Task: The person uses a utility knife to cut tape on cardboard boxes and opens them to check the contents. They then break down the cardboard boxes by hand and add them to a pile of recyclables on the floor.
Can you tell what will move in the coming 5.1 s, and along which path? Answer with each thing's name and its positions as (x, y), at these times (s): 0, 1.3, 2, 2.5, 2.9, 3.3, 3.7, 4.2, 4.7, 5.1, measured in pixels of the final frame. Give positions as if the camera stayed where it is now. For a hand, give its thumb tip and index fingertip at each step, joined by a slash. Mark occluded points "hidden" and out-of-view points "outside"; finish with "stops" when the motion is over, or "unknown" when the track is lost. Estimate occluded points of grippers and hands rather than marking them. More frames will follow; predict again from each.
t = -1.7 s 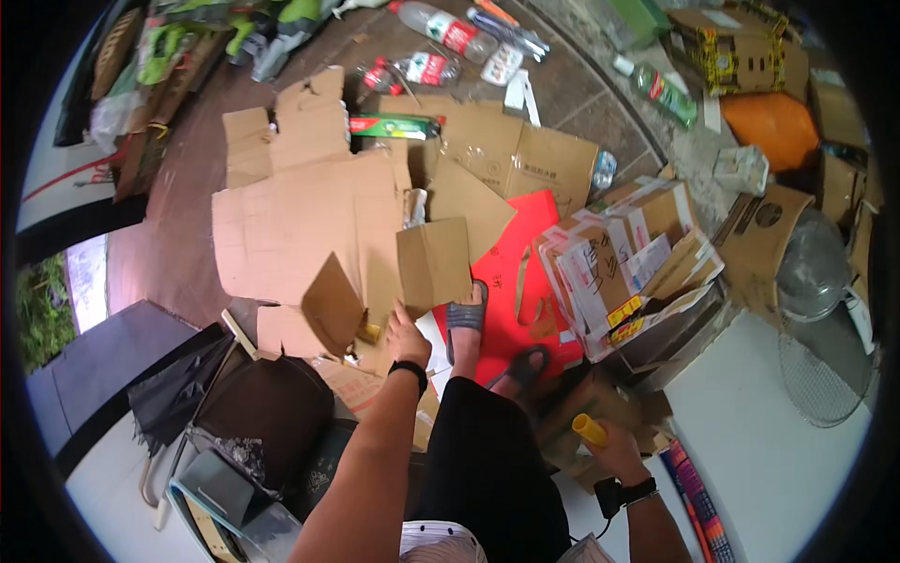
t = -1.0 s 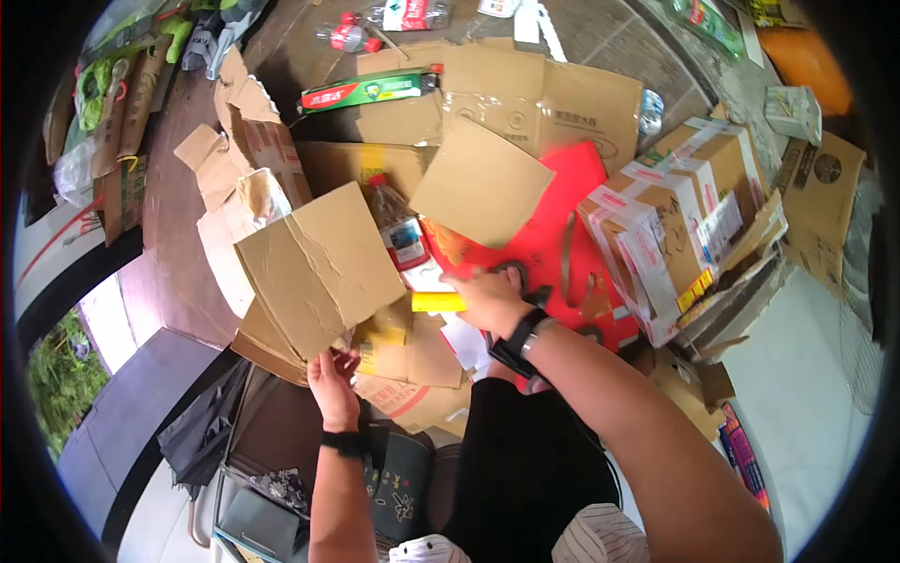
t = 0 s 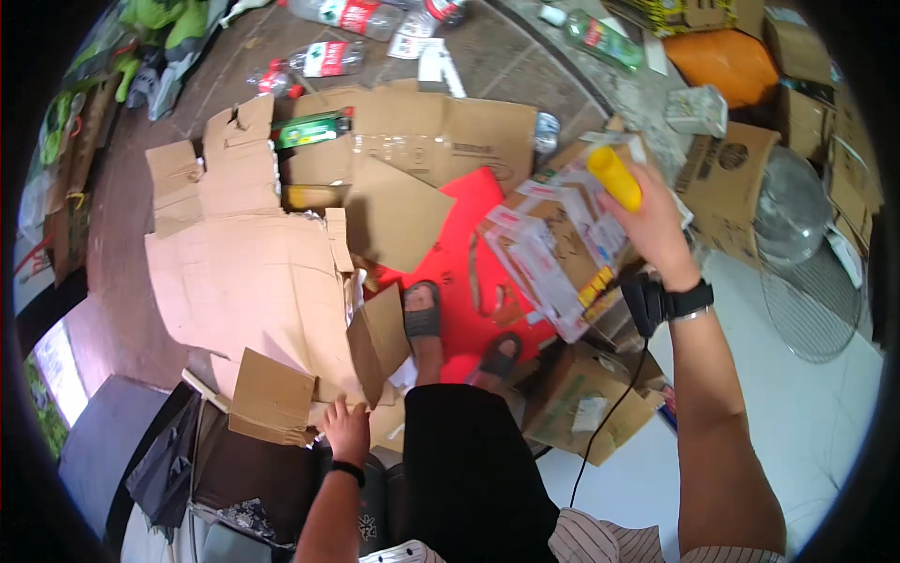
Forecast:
yellow-handled utility knife: (620, 187) (681, 370) (603, 395) (649, 439) (692, 389) (762, 451) (730, 418) (709, 387) (650, 397) (645, 442)
taped cardboard box with yellow label: (577, 246) (541, 257) (494, 255) (520, 341) (525, 358) (584, 329) (605, 326) (535, 339) (445, 324) (447, 339)
large flattened cardboard box: (260, 281) (302, 317) stops
left hand: (361, 413)/(358, 398) (557, 316)/(539, 281) (544, 385)/(529, 342) (514, 412)/(591, 354) (584, 409)/(596, 396) (625, 397)/(629, 388) (617, 415)/(657, 385) (505, 452)/(544, 426) (628, 380)/(618, 325) (604, 422)/(634, 371)
right hand: (605, 194)/(612, 156) (674, 359)/(676, 346) (602, 402)/(619, 364) (651, 456)/(657, 425) (684, 405)/(694, 374) (752, 434)/(750, 441) (728, 409)/(728, 408) (702, 381)/(699, 385) (642, 401)/(646, 381) (642, 447)/(644, 425)

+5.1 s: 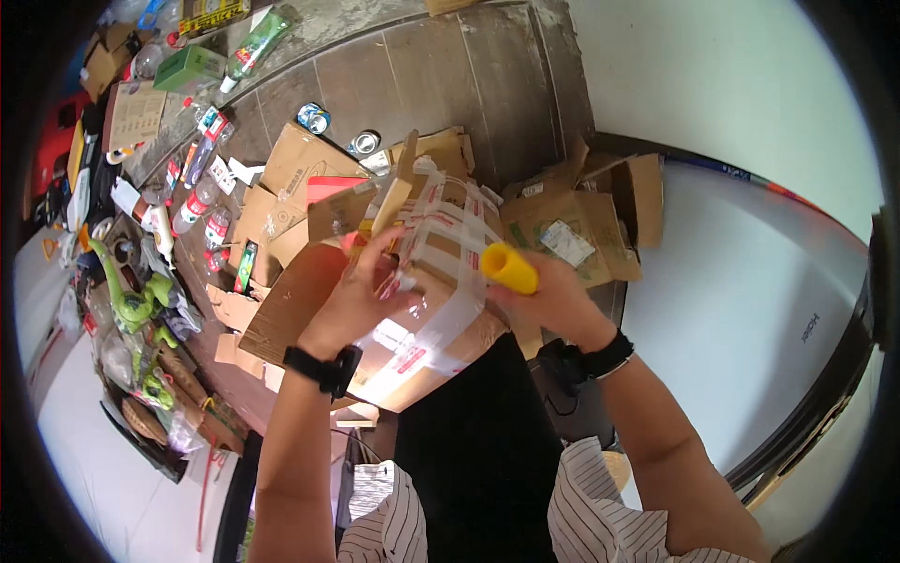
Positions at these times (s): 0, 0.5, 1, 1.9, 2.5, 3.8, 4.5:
yellow-handled utility knife: (513, 272) (554, 213) (549, 286) (480, 286) (445, 275) (544, 276) (513, 280)
taped cardboard box with yellow label: (408, 281) (406, 287) (396, 299) (365, 316) (371, 313) (409, 307) (400, 308)
left hand: (411, 295)/(403, 233) (406, 321)/(403, 283) (422, 302)/(413, 268) (408, 292)/(394, 261) (399, 275)/(388, 251) (426, 284)/(419, 272) (414, 285)/(408, 274)
right hand: (494, 285)/(502, 254) (499, 198)/(510, 219) (467, 282)/(494, 282) (415, 278)/(431, 277) (396, 286)/(404, 264) (501, 255)/(517, 261) (466, 266)/(482, 266)

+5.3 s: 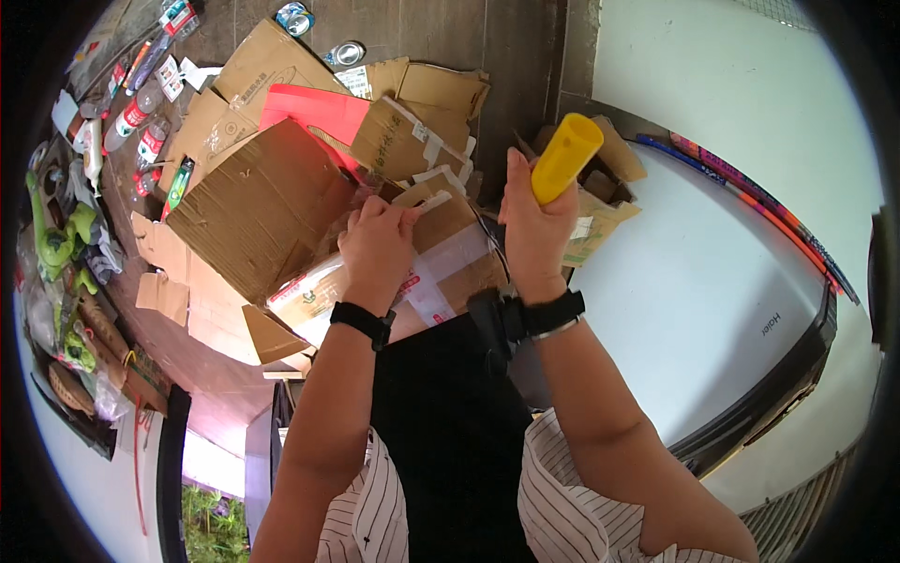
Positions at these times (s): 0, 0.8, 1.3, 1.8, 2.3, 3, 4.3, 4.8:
yellow-handled utility knife: (555, 170) (493, 217) (475, 234) (549, 182) (509, 223) (606, 302) (388, 426) (466, 431)
taped cardboard box with yellow label: (380, 239) (387, 229) (395, 231) (391, 247) (395, 253) (386, 247) (366, 241) (381, 241)
left hand: (413, 212)/(407, 213) (419, 240)/(414, 220) (461, 254)/(437, 230) (476, 316)/(432, 260) (495, 318)/(453, 258) (422, 250)/(418, 245) (418, 248)/(411, 253) (445, 260)/(440, 264)
right hand: (513, 150)/(520, 168) (480, 231)/(489, 211) (479, 255)/(481, 220) (507, 188)/(514, 199) (466, 242)/(479, 233) (527, 312)/(554, 294) (385, 413)/(367, 396) (461, 418)/(449, 398)

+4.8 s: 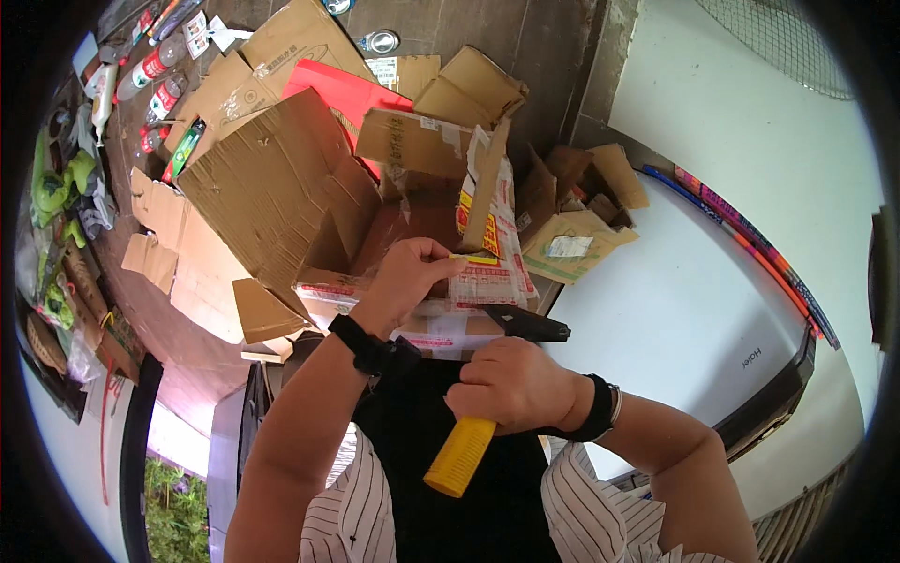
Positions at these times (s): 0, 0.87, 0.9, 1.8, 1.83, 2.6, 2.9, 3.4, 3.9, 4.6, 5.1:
yellow-handled utility knife: (474, 429) (554, 300) (529, 292) (478, 299) (481, 300) (569, 238) (673, 191) (687, 232) (670, 236) (563, 201) (538, 237)
taped cardboard box with yellow label: (401, 232) (392, 235) (392, 234) (397, 215) (399, 215) (398, 213) (416, 189) (429, 184) (407, 192) (383, 203) (381, 205)
left hand: (462, 260)/(456, 263) (441, 269)/(445, 270) (442, 271)/(448, 270) (444, 309)/(451, 289) (446, 309)/(454, 289) (500, 315)/(476, 254) (501, 300)/(494, 212) (480, 315)/(480, 236) (483, 314)/(457, 282) (497, 311)/(468, 282) (487, 313)/(472, 290)
right hand: (468, 416)/(461, 396) (543, 312)/(537, 260) (526, 306)/(516, 251) (491, 309)/(487, 285) (493, 309)/(490, 285) (539, 258)/(537, 217) (608, 201)/(610, 189) (629, 232)/(634, 224) (629, 238)/(636, 233) (507, 201)/(518, 212) (487, 256)/(508, 259)

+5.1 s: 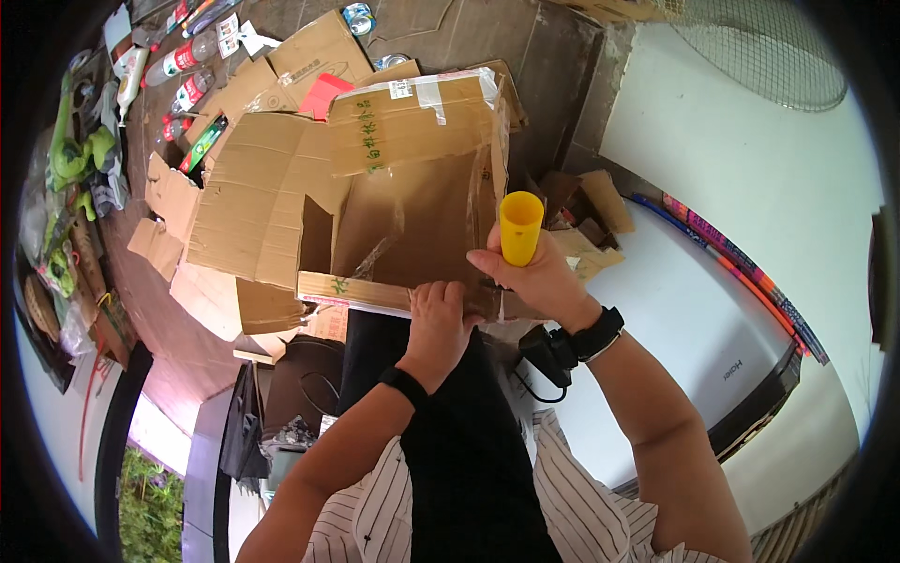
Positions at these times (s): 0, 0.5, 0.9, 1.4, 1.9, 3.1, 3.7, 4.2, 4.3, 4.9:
yellow-handled utility knife: (520, 235) (469, 273) (603, 245) (492, 341) (460, 329) (449, 303) (447, 307) (458, 285) (453, 287) (566, 222)
taped cardboard box with yellow label: (387, 208) (392, 214) (406, 226) (390, 224) (380, 242) (399, 232) (383, 236) (364, 230) (359, 238) (362, 215)
left hand: (475, 314)/(462, 290) (482, 333)/(480, 315) (447, 333)/(455, 327) (433, 349)/(445, 341) (422, 397)/(435, 382) (418, 345)/(403, 335) (432, 328)/(417, 319) (440, 331)/(427, 318) (437, 334)/(425, 319) (395, 316)/(381, 301)
right hand: (476, 249)/(494, 254) (452, 281)/(465, 274) (565, 259)/(571, 242) (486, 339)/(490, 276) (459, 347)/(459, 312) (453, 318)/(461, 274) (455, 298)/(448, 250) (460, 274)/(471, 233) (458, 272)/(461, 234) (532, 230)/(549, 212)

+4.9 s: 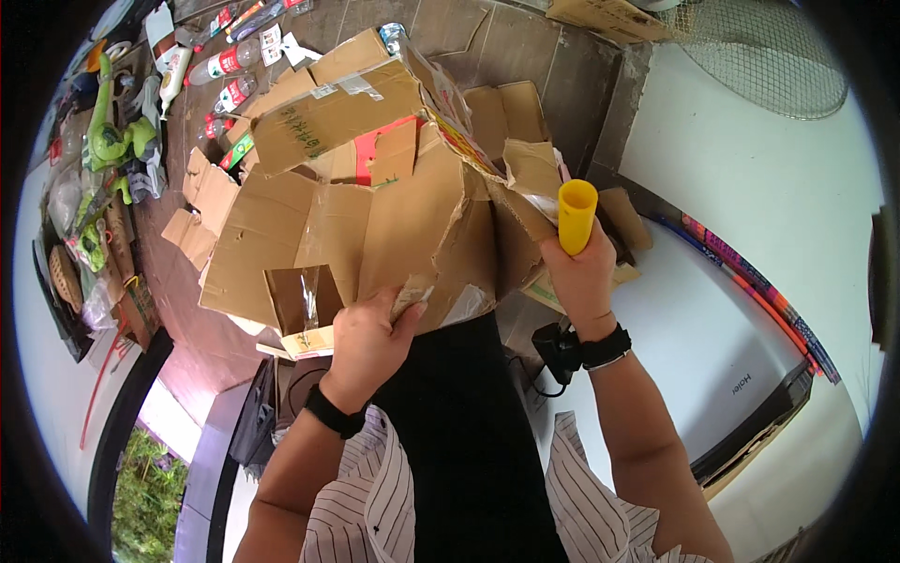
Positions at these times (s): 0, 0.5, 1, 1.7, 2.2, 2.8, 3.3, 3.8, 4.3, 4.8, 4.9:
yellow-handled utility knife: (575, 225) (582, 189) (615, 190) (688, 136) (427, 218) (477, 201) (604, 297) (683, 348) (175, 415) (256, 355) (248, 367)
taped cardboard box with yellow label: (394, 211) (415, 196) (423, 230) (404, 248) (400, 251) (415, 256) (412, 269) (217, 451) (161, 465) (243, 326) (238, 338)
left hand: (417, 303)/(405, 289) (414, 313)/(409, 298) (430, 365)/(429, 337) (466, 343)/(466, 333) (483, 361)/(482, 356) (487, 387)/(488, 378) (431, 381)/(442, 360) (193, 468)/(175, 452) (194, 499)/(173, 487) (364, 378)/(354, 360) (370, 381)/(358, 365)
right hand: (544, 232)/(560, 217) (564, 193)/(581, 181) (592, 202)/(593, 196) (621, 113)/(606, 114) (395, 239)/(416, 246) (447, 223)/(458, 232) (612, 311)/(593, 278) (612, 301)/(619, 272) (150, 379)/(113, 394) (236, 317)/(205, 336) (219, 326)/(189, 341)

